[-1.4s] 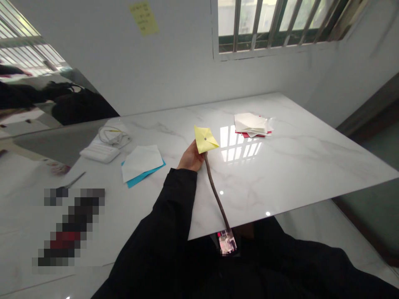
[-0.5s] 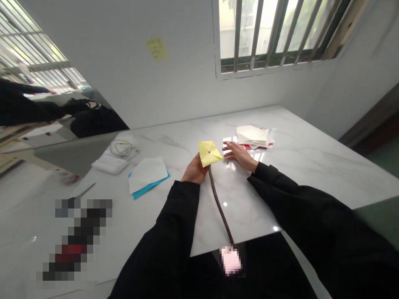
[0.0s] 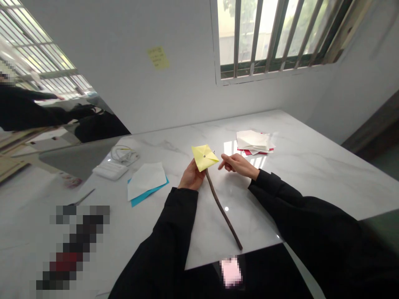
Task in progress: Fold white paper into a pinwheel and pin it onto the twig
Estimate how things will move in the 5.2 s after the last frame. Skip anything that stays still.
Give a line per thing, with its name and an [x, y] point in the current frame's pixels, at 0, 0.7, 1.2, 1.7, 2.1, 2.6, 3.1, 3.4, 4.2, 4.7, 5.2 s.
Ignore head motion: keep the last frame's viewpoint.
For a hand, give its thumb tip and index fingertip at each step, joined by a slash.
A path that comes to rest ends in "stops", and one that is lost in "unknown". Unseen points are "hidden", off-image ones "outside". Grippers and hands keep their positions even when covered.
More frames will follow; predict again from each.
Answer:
yellow paper sheet: [204, 157] [208, 157] [201, 154] [208, 157] [213, 159] [213, 161] [215, 155] [218, 153] [215, 162] stops
brown twig: [221, 209] [223, 212] [228, 199] [240, 202] [243, 212] [240, 215] [232, 213] [234, 209] [237, 214] stops
small metal pin: [204, 157] [208, 157] [202, 154] [208, 157] [213, 160] [213, 161] [216, 155] [218, 153] [215, 163] stops
left hand: [202, 157]/[203, 153] [205, 158]/[207, 154] [201, 155]/[200, 149] [206, 156]/[208, 152] [212, 160]/[213, 155] [213, 161]/[214, 159] [211, 160]/[211, 159] [216, 164]/[213, 159] stops
right hand: [221, 155]/[220, 168] [223, 153]/[219, 155] [213, 176]/[212, 183] [217, 159]/[216, 163] [218, 163]/[215, 161] [217, 164]/[215, 162] [220, 160]/[217, 158] [224, 158]/[221, 155] [220, 163]/[220, 161] [218, 166]/[218, 164] [222, 160]/[221, 150]

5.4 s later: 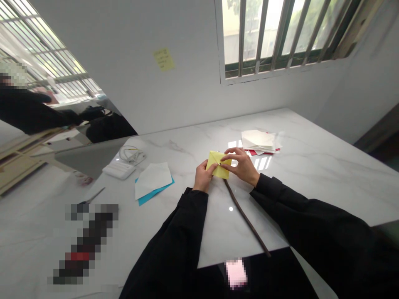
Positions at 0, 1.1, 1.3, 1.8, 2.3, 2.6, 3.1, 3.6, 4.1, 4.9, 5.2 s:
yellow paper sheet: [218, 164] [212, 162] [214, 163] [226, 165] [216, 158] [217, 158] [219, 157] [219, 158] [220, 159] [139, 155] [150, 174]
small metal pin: [220, 164] [224, 157] [226, 151] hidden hidden hidden hidden hidden hidden [219, 151] [219, 151]
left hand: [219, 163]/[218, 160] [208, 161]/[204, 156] [209, 161]/[204, 155] [225, 172]/[218, 154] [204, 155]/[205, 157] [207, 159]/[199, 161] [212, 165]/[208, 155] [214, 165]/[211, 152] [213, 167]/[212, 151] [137, 165]/[121, 149] [167, 180]/[167, 171]
right hand: [222, 165]/[222, 162] [226, 159]/[226, 156] [227, 152]/[225, 150] [229, 153]/[229, 154] [230, 162]/[227, 153] [232, 157]/[230, 157] [235, 156]/[230, 148] [235, 155]/[234, 151] [233, 153]/[230, 150] [233, 150]/[230, 152] [235, 150]/[233, 153]

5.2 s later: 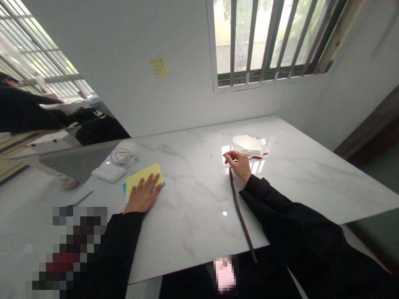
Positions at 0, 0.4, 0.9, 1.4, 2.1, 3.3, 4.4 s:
white creased paper sheet: hidden hidden [245, 142] [243, 135] [208, 166] [208, 171] [210, 173]
white creased paper sheet: hidden hidden hidden [238, 145] [221, 152] stops
left hand: [160, 183]/[160, 175] [159, 182]/[157, 172] [184, 181]/[187, 180] [206, 172]/[210, 170] [205, 170]/[203, 163] [207, 171]/[205, 166] [208, 172]/[206, 166]
right hand: [226, 154]/[224, 157] [246, 144]/[244, 140] [245, 150]/[246, 147] [247, 141]/[245, 140] [221, 156]/[218, 159] [211, 170]/[213, 168] [210, 173]/[210, 173]

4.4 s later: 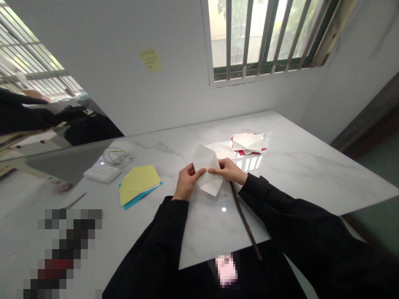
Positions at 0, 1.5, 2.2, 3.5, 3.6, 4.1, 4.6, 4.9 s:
white creased paper sheet: [208, 170] [204, 180] [209, 179] [210, 170] [212, 166] [215, 162] [213, 165] [211, 167]
right hand: [208, 171]/[208, 171] [202, 175]/[201, 174] [212, 161]/[214, 164] [215, 158]/[218, 160] [219, 155]/[221, 156] [219, 156]/[220, 158] [217, 157]/[219, 159] [214, 160]/[216, 161]

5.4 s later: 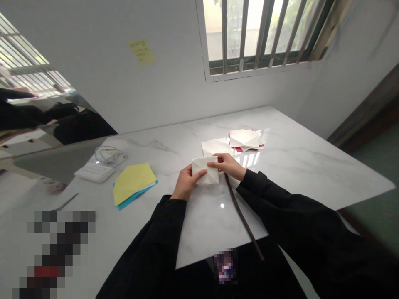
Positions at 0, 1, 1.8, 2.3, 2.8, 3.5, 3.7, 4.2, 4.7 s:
white creased paper sheet: [205, 170] [194, 166] [206, 167] [205, 168] [206, 168] [207, 164] [205, 168] [186, 160] [174, 159]
left hand: [208, 170]/[205, 164] [194, 161]/[194, 160] [207, 171]/[205, 164] [209, 173]/[207, 166] [209, 173]/[206, 166] [206, 169]/[204, 168] [207, 170]/[206, 169] [188, 161]/[186, 160] [176, 160]/[173, 159]
right hand: [207, 164]/[211, 165] [206, 169]/[212, 173] [209, 159]/[214, 159] [207, 167]/[207, 163] [207, 167]/[207, 163] [207, 164]/[210, 158] [205, 168]/[208, 161] [226, 138]/[225, 141] [220, 159]/[219, 152]

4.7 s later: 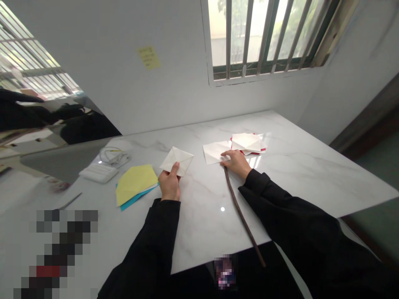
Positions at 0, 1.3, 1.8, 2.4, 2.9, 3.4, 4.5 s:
white creased paper sheet: [177, 161] [181, 161] [183, 162] [184, 163] [185, 162] [190, 164] [196, 165]
white creased paper sheet: [218, 152] [246, 142] stops
small metal pin: hidden [204, 156] [205, 156] [205, 157] [220, 146] [226, 152] [222, 153]
left hand: [179, 162]/[176, 161] [183, 163]/[180, 162] [183, 163]/[182, 162] [185, 162]/[182, 162] [187, 162]/[184, 161] [191, 164]/[188, 162] [197, 166]/[194, 165]
right hand: [222, 162]/[221, 155] [218, 151]/[217, 152] [208, 155]/[206, 155] [206, 154]/[206, 154] [221, 144]/[220, 145] [225, 150]/[228, 152] [219, 152]/[224, 156]

